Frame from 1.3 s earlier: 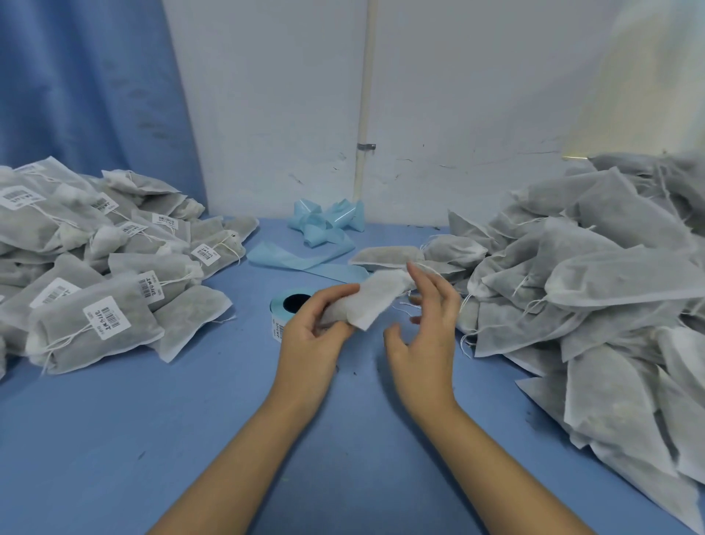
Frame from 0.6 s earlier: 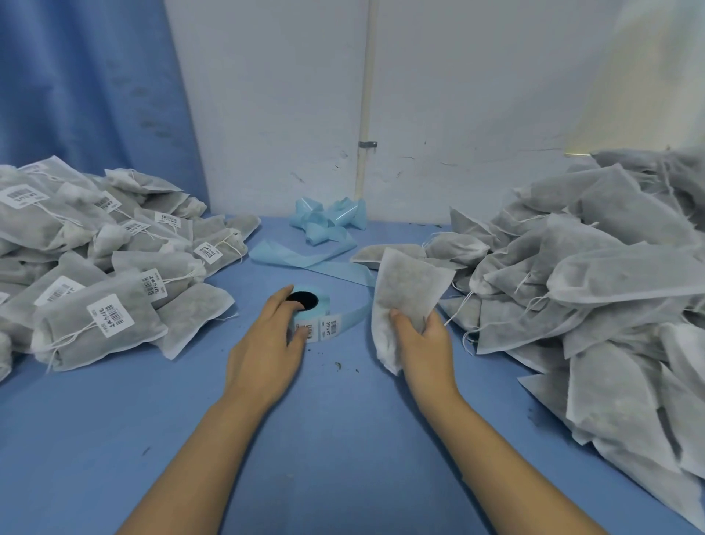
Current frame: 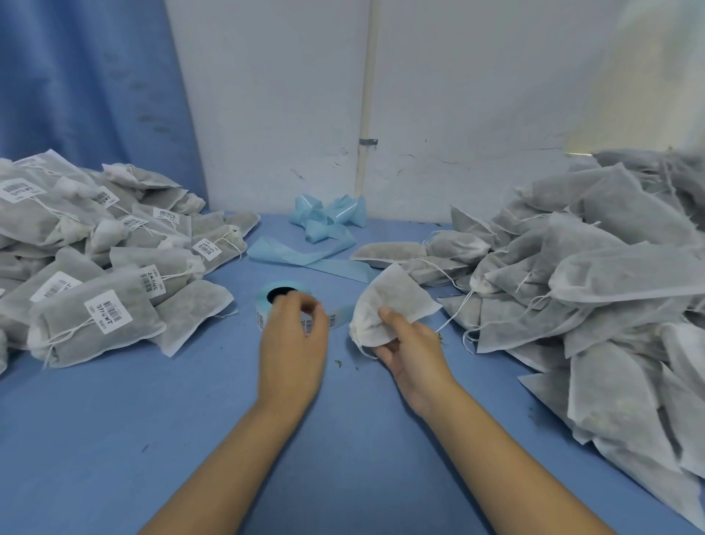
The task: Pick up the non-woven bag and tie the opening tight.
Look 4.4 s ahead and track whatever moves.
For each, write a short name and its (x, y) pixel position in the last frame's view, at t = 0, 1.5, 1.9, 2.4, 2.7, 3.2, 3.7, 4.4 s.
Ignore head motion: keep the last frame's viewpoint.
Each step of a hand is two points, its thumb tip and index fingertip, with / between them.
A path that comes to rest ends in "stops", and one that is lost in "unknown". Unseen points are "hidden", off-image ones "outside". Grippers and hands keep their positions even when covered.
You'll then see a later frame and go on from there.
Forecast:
white non-woven drawstring bag: (389, 306) (380, 305) (389, 302) (390, 302) (390, 306) (377, 289) (375, 292) (388, 311)
left hand: (318, 307)/(318, 308) (357, 345)/(366, 313) (358, 347)/(380, 322) (359, 330)/(356, 336) (369, 333)/(372, 337) (362, 326)/(380, 322) (364, 323)/(378, 329) (379, 333)/(388, 345)
right hand: (378, 310)/(370, 310) (358, 329)/(353, 330) (377, 324)/(375, 319) (391, 318)/(384, 329) (394, 320)/(394, 334) (387, 339)/(372, 304) (386, 328)/(373, 305) (388, 320)/(376, 308)

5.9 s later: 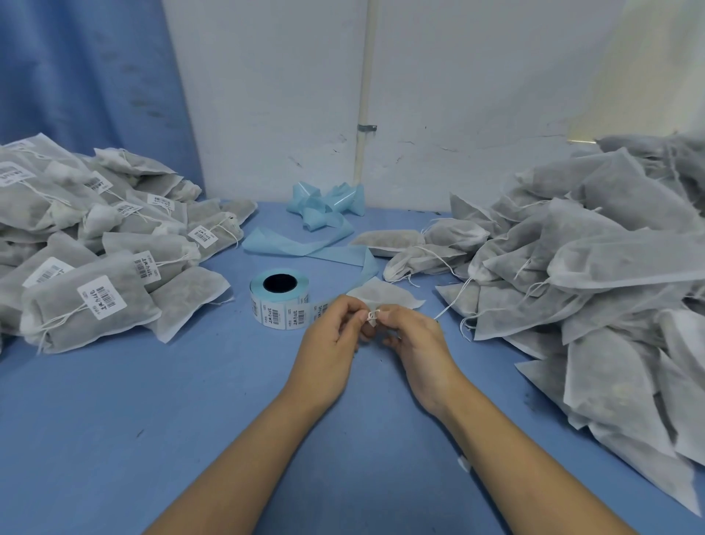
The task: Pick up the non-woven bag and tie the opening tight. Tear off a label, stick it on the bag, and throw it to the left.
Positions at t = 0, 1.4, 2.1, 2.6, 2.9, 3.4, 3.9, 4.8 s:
white non-woven drawstring bag: (381, 300) (376, 302) (374, 302) (358, 303) (352, 294) (351, 297) (339, 296) (299, 341)
left hand: (363, 312)/(372, 320) (364, 314)/(372, 320) (345, 350)/(365, 333) (339, 310)/(344, 293) (313, 298)/(321, 273) (355, 317)/(314, 269) (337, 292)/(311, 280) (286, 331)/(315, 299)
right hand: (375, 316)/(368, 324) (392, 302)/(403, 298) (389, 310)/(396, 296) (379, 315)/(381, 307) (371, 310)/(371, 312) (375, 310)/(377, 308) (360, 318)/(362, 320) (341, 309)/(328, 272)

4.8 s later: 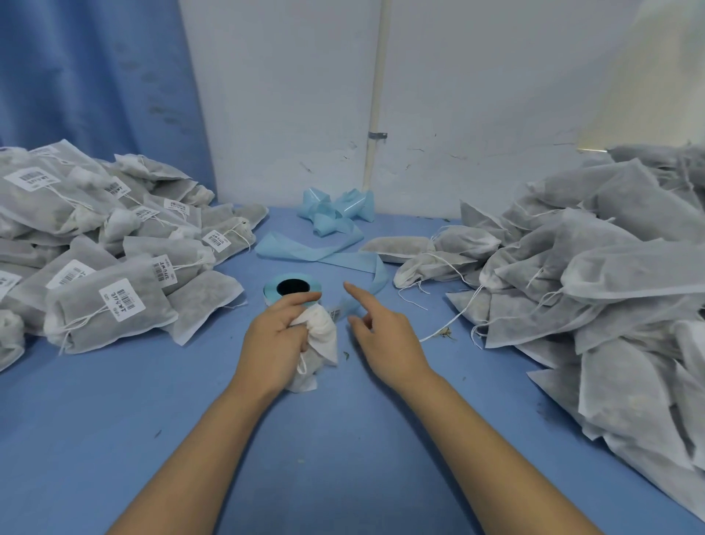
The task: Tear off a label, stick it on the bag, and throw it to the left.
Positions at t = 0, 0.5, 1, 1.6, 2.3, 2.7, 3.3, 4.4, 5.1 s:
white non-woven drawstring bag: (312, 345) (321, 347) (325, 349) (324, 350) (327, 335) (338, 321) (332, 319) (363, 307) (152, 168)
white barcode label: hidden (352, 314) hidden hidden (385, 301) (379, 331) (353, 335) (370, 321) hidden
left hand: (299, 335)/(328, 304) (311, 332)/(334, 319) (320, 340)/(346, 320) (320, 344)/(348, 322) (317, 330)/(336, 281) (348, 319)/(339, 294) (335, 304)/(335, 295) (364, 325)/(373, 323) (285, 248)/(255, 224)
right hand: (353, 314)/(340, 278) (368, 304)/(362, 305) (350, 317)/(350, 294) (345, 320)/(349, 299) (398, 304)/(395, 298) (387, 318)/(393, 291) (331, 336)/(357, 291) (375, 300)/(364, 312) (393, 293)/(380, 304)

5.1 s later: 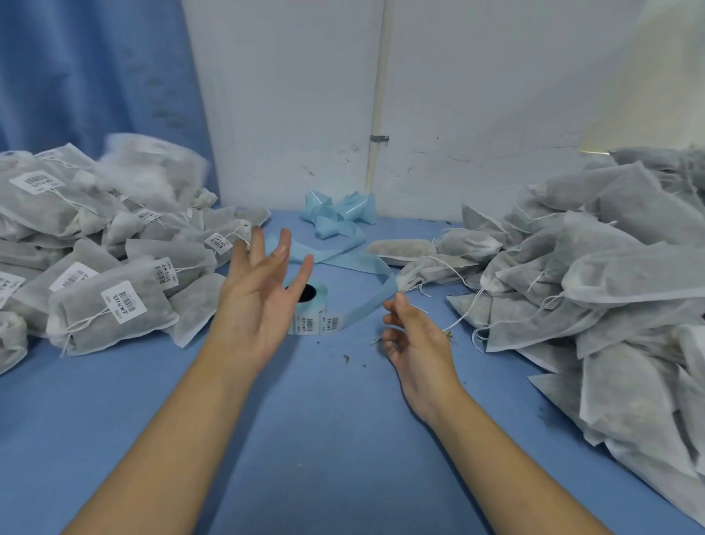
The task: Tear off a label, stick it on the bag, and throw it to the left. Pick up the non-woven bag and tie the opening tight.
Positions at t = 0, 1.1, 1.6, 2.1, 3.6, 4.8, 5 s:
white non-woven drawstring bag: (154, 172) (98, 185) stops
white non-woven drawstring bag: (521, 259) (476, 280) (394, 292) (397, 300) stops
left hand: (285, 251)/(256, 227) (372, 340)/(389, 331) (364, 318)/(372, 312) (372, 334)/(380, 330) (369, 328)/(380, 334) (391, 342)/(393, 318) (390, 343)/(394, 335)
right hand: (394, 296)/(380, 307) (431, 293)/(426, 302) (373, 312)/(364, 308) (379, 325)/(365, 323) (390, 315)/(377, 324) (381, 324)/(379, 328) (384, 321)/(379, 322)

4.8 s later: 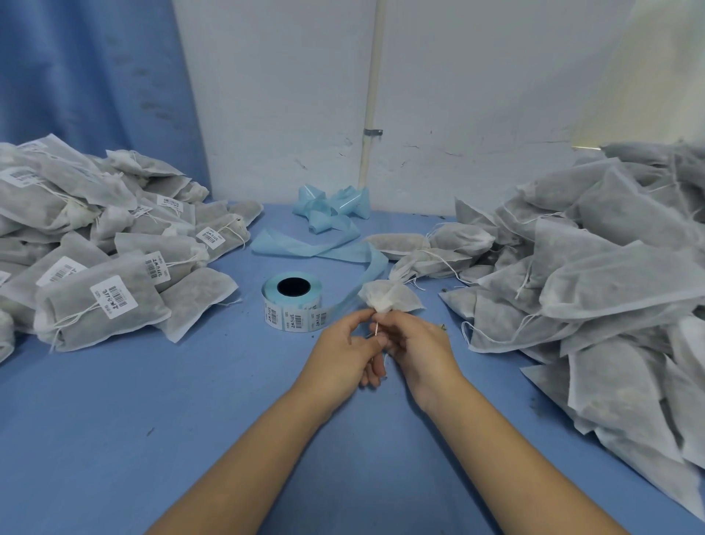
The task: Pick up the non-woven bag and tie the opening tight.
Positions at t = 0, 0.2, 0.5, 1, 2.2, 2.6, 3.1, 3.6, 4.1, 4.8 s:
white non-woven drawstring bag: (389, 298) (386, 294) (384, 292) (369, 280) (397, 310) (392, 304) (390, 299) (389, 299) (386, 301) (382, 301)
left hand: (385, 335)/(387, 311) (385, 336)/(389, 329) (367, 334)/(371, 338) (375, 321)/(387, 319) (377, 320)/(387, 332) (362, 311)/(369, 317) (365, 315)/(375, 322) (368, 315)/(377, 327) (372, 318)/(381, 325) (377, 331)/(376, 328)
right hand: (376, 317)/(374, 321) (379, 314)/(373, 315) (382, 312)/(377, 326) (390, 328)/(376, 304) (392, 310)/(394, 300) (371, 325)/(369, 323) (372, 327)/(376, 333) (382, 323)/(380, 322) (392, 309)/(390, 312) (396, 308)/(399, 312)

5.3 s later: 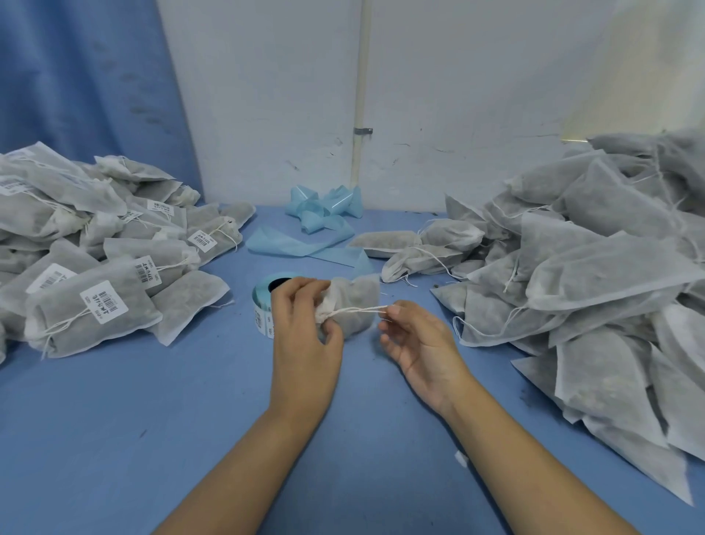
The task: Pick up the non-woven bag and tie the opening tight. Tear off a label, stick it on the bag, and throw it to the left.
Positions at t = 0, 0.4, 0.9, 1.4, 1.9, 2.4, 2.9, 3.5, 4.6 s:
white non-woven drawstring bag: (350, 303) (346, 297) (345, 296) (333, 301) (314, 304) (300, 349) (305, 349) (327, 359) (327, 361)
white barcode label: hidden hidden hidden hidden hidden hidden (364, 312) (365, 308) (376, 305)
left hand: (321, 322)/(325, 284) (307, 306)/(320, 271) (349, 302)/(302, 263) (338, 301)/(290, 276) (313, 303)/(302, 287) (286, 331)/(307, 289) (291, 320)/(310, 291) (325, 335)/(348, 328) (321, 350)/(351, 320)
right hand: (382, 311)/(388, 309) (361, 318)/(363, 316) (366, 314)/(372, 315) (357, 319)/(363, 320) (349, 337)/(352, 326) (326, 319)/(327, 318) (395, 300)/(391, 307) (397, 300)/(387, 296) (387, 298)/(380, 297)

